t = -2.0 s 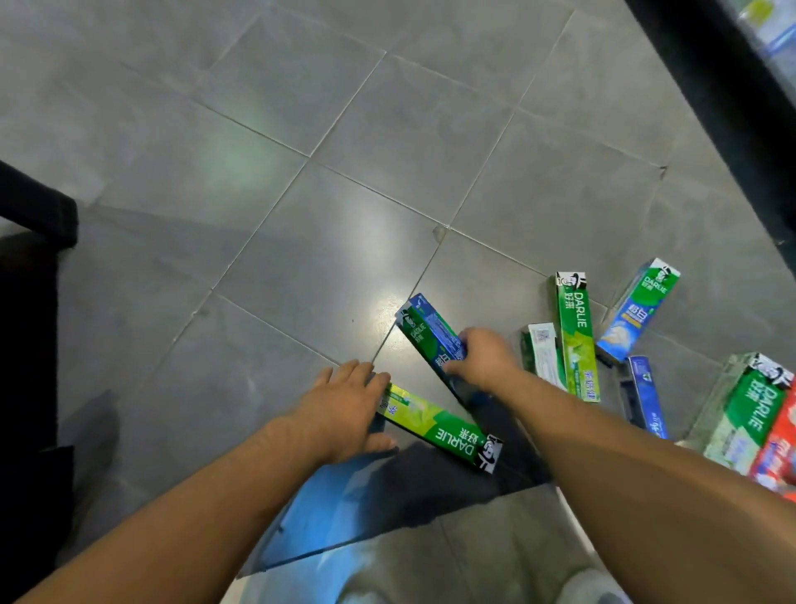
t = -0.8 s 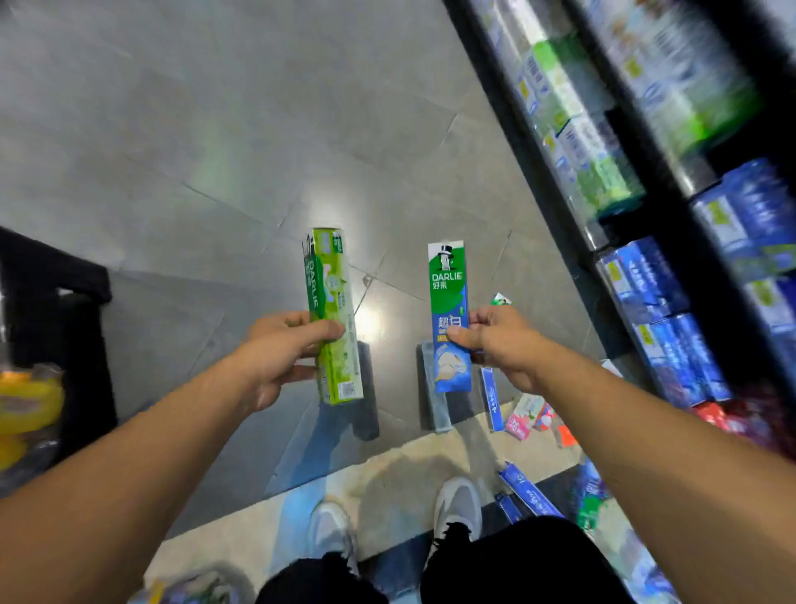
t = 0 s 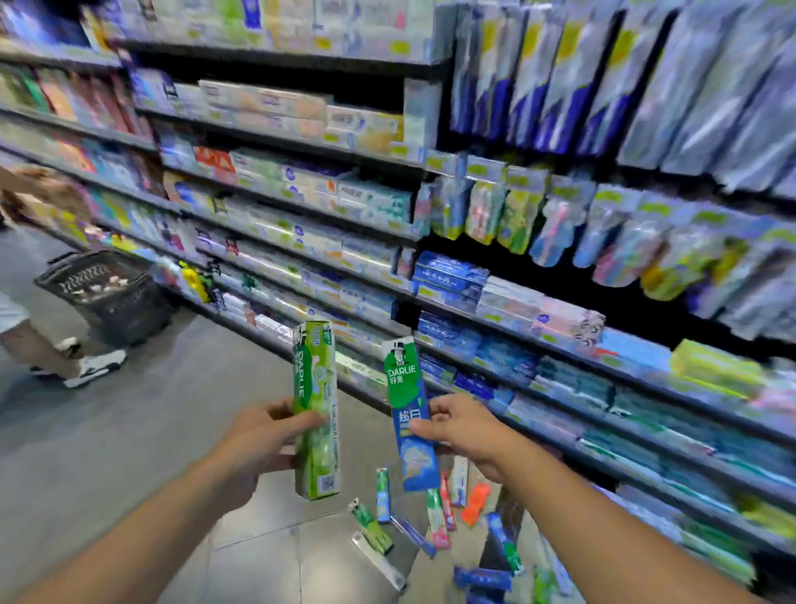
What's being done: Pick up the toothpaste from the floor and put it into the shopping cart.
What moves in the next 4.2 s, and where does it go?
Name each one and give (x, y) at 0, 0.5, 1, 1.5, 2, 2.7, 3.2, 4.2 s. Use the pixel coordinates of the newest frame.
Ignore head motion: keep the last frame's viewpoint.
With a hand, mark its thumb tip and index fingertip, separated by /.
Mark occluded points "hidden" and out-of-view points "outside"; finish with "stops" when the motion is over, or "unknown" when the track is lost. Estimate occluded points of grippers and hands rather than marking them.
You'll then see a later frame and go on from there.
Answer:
lime green Darlie toothpaste box: (317, 410) (704, 454) outside outside outside outside outside outside
green and blue Darlie toothpaste box: (409, 413) outside outside outside hidden hidden outside outside
left hand: (325, 423)/(324, 418) (718, 471)/(700, 467) outside outside outside outside outside outside
right hand: (410, 430)/(409, 429) outside outside unknown

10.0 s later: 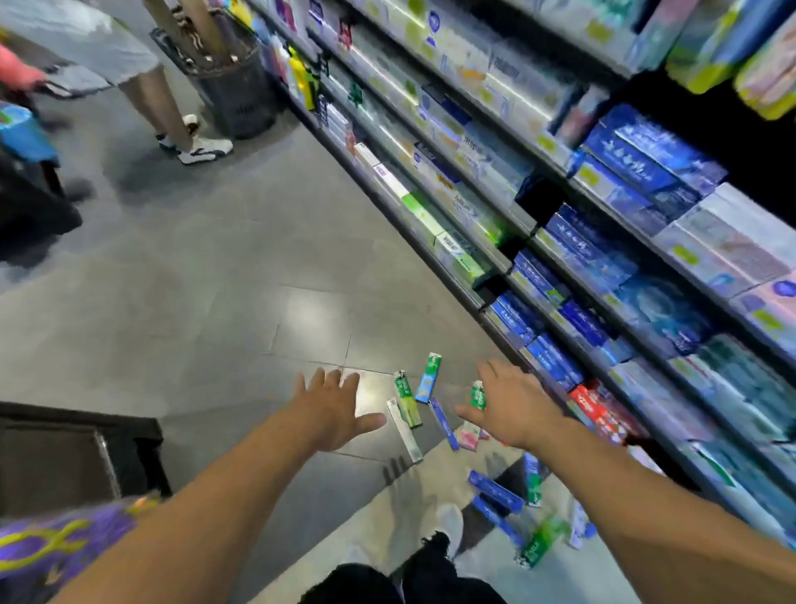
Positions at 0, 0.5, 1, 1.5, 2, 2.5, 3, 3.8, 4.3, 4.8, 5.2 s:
green and pale mint Darlie Bio toothpaste box: (404, 430) (404, 430) (406, 432) (405, 433) (406, 433) (388, 399) (394, 331) (564, 225) outside hidden hidden
slim dark blue toothpaste box: (444, 423) (444, 423) (440, 416) (441, 417) (452, 417) (441, 398) (476, 360) outside outside hidden hidden
left hand: (384, 414)/(354, 373) (414, 407)/(385, 396) (409, 416)/(395, 416) (402, 410)/(388, 412) (414, 425)/(396, 419) (388, 398)/(387, 392) (397, 334)/(400, 322) (590, 194)/(603, 182) outside unknown
right hand: (454, 402)/(477, 365) (441, 405)/(456, 391) (436, 424)/(445, 413) (433, 416)/(438, 414) (444, 417)/(447, 413) (433, 400)/(438, 394) (467, 363)/(471, 354) outside unknown

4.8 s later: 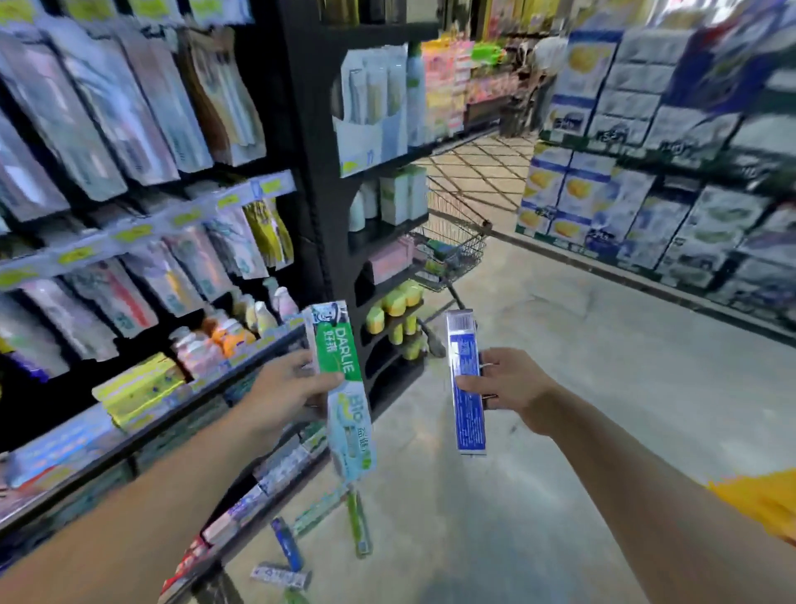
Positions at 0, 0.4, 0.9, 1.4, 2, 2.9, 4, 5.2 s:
green and pale mint Darlie Bio toothpaste box: (341, 390) (463, 315) (491, 245) (510, 208) (471, 187) (436, 248) (437, 224) (503, 169)
slim dark blue toothpaste box: (465, 382) (534, 333) (547, 271) (555, 229) (502, 197) (454, 256) (457, 231) (518, 161)
left hand: (342, 377)/(342, 366) (467, 302)/(465, 295) (494, 233)/(491, 227) (512, 197)/(505, 197) (471, 181)/(463, 183) (436, 242)/(427, 248) (433, 215)/(425, 225) (499, 170)/(460, 183)
right hand: (457, 384)/(460, 372) (530, 320)/(532, 315) (542, 243)/(546, 246) (555, 205)/(556, 208) (501, 181)/(501, 179) (457, 242)/(455, 241) (447, 218)/(445, 219) (494, 162)/(467, 152)

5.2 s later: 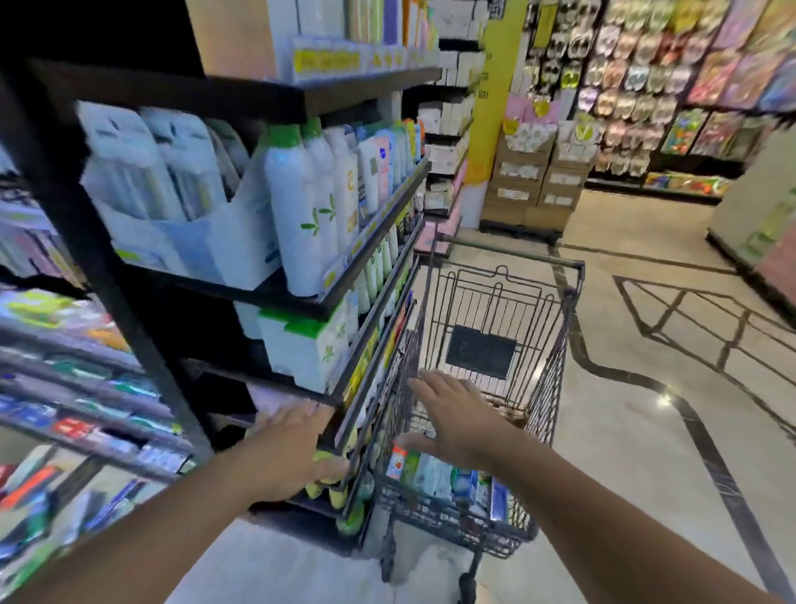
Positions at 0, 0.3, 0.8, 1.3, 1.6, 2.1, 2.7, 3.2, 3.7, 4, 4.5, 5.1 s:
left hand: (353, 463)/(325, 405) (124, 559)/(99, 485) unknown
right hand: (395, 440)/(408, 372) (196, 537)/(231, 430) outside outside outside outside outside outside outside outside outside outside

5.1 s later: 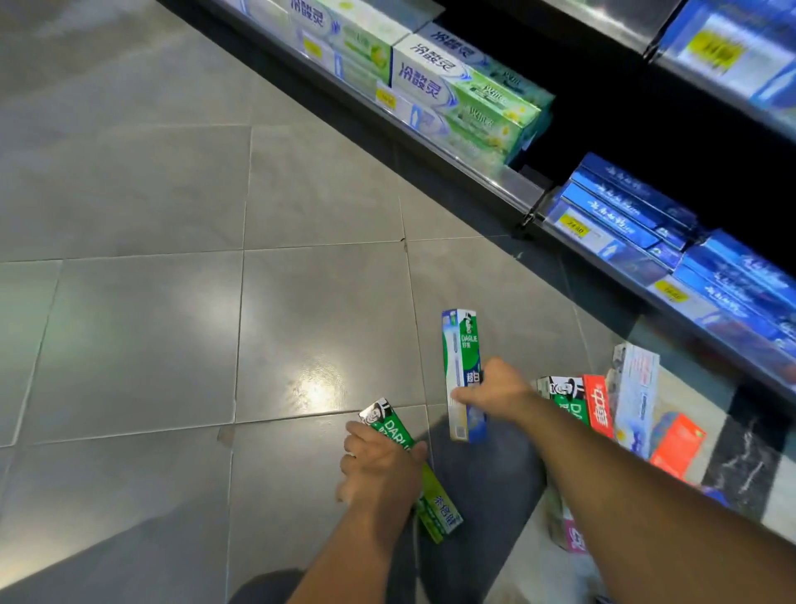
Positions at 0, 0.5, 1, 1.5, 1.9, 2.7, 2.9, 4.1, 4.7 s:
lime green Darlie toothpaste box: (412, 469) (408, 444) hidden hidden hidden hidden hidden hidden hidden
green and blue Darlie toothpaste box: (464, 375) (499, 367) hidden hidden hidden hidden hidden hidden hidden
left hand: (422, 440)/(345, 425) (426, 439)/(392, 429) unknown
right hand: (454, 399)/(464, 387) (492, 394)/(502, 377) unknown

